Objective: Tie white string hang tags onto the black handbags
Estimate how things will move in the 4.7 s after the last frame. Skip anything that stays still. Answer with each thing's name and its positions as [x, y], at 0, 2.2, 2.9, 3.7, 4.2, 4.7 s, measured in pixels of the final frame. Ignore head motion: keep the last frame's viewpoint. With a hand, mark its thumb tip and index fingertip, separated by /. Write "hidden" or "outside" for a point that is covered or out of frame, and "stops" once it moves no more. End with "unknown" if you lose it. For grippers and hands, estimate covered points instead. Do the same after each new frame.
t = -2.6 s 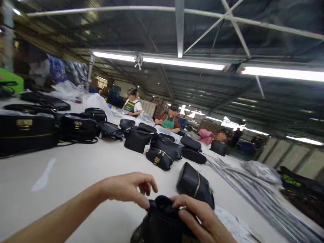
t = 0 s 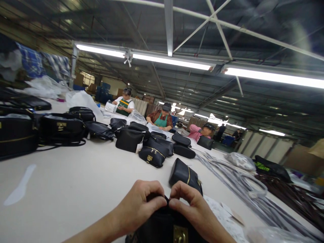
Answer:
black handbag with gold padlock: [165, 228] [159, 220] [151, 223] [155, 220] [160, 237] [161, 232]
left hand: [163, 203]/[162, 207] [158, 199]/[158, 214] [154, 207]/[151, 211] [165, 204]/[164, 206] [151, 213]/[152, 221] [157, 217]/[164, 227]
right hand: [168, 201]/[172, 204] [169, 212]/[169, 219] [160, 226]/[164, 206] [167, 223]/[165, 209] [183, 211]/[176, 211] outside/[156, 210]

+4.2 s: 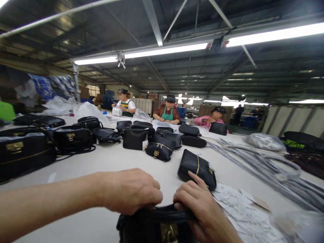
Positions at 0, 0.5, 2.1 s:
black handbag with gold padlock: [157, 228] [158, 224] [152, 221]
left hand: [147, 206]/[146, 213] [152, 209]/[159, 219] [147, 229]/[153, 201]
right hand: [183, 201]/[175, 203] outside/[155, 203] unknown

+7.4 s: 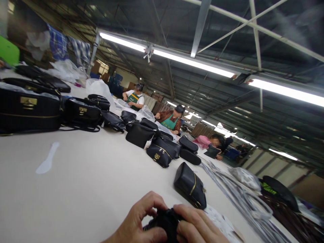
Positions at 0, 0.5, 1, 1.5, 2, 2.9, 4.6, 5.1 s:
black handbag with gold padlock: [166, 227] [164, 232] [169, 234] [172, 241] outside outside [169, 238] [163, 222]
left hand: [160, 239]/[167, 216] [158, 242]/[167, 232] [160, 242]/[169, 235] outside/[175, 234] [162, 241]/[171, 237] [165, 242]/[169, 236] outside/[181, 242] outside/[167, 207]

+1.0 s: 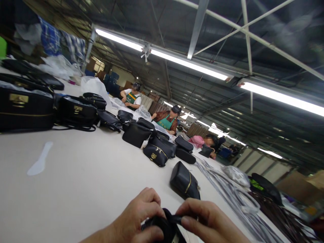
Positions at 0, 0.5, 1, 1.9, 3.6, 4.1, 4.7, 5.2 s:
black handbag with gold padlock: [166, 231] [169, 237] [169, 242] [168, 242] [166, 234] [161, 219] [156, 215] [159, 199]
left hand: [157, 239]/[166, 232] outside/[172, 230] [159, 238]/[168, 233] [162, 239]/[166, 232] outside/[177, 238] outside/[164, 205] [158, 223]/[158, 215] [149, 184]/[146, 174]
right hand: [177, 219]/[176, 226] [178, 225]/[176, 226] [186, 241]/[176, 229] unknown

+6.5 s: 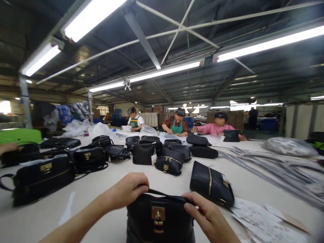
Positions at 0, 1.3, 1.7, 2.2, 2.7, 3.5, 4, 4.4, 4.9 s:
black handbag with gold padlock: [159, 221] [159, 222] [160, 218] [159, 216] [151, 211] [146, 209] [147, 208] [148, 206] [156, 211]
left hand: [147, 188]/[150, 193] [128, 198]/[133, 199] [135, 194]/[130, 196] [133, 190]/[133, 193] [128, 197]/[132, 199] [132, 198]/[134, 203] [132, 199]/[134, 207] [133, 200]/[136, 207] [135, 197]/[136, 202]
right hand: [184, 202]/[179, 201] [189, 208]/[182, 197] [189, 203]/[180, 199] [187, 206]/[182, 207] unknown

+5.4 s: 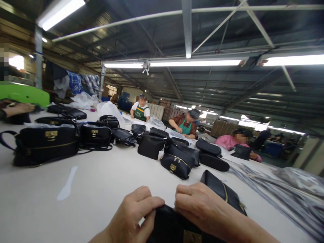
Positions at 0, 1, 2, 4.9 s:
black handbag with gold padlock: [175, 229] [164, 219] [175, 232] outside
left hand: [152, 208]/[167, 208] [152, 219]/[161, 210] [149, 203]/[153, 200] outside
right hand: [175, 204]/[182, 215] [165, 203]/[170, 212] [159, 208]/[154, 183] outside

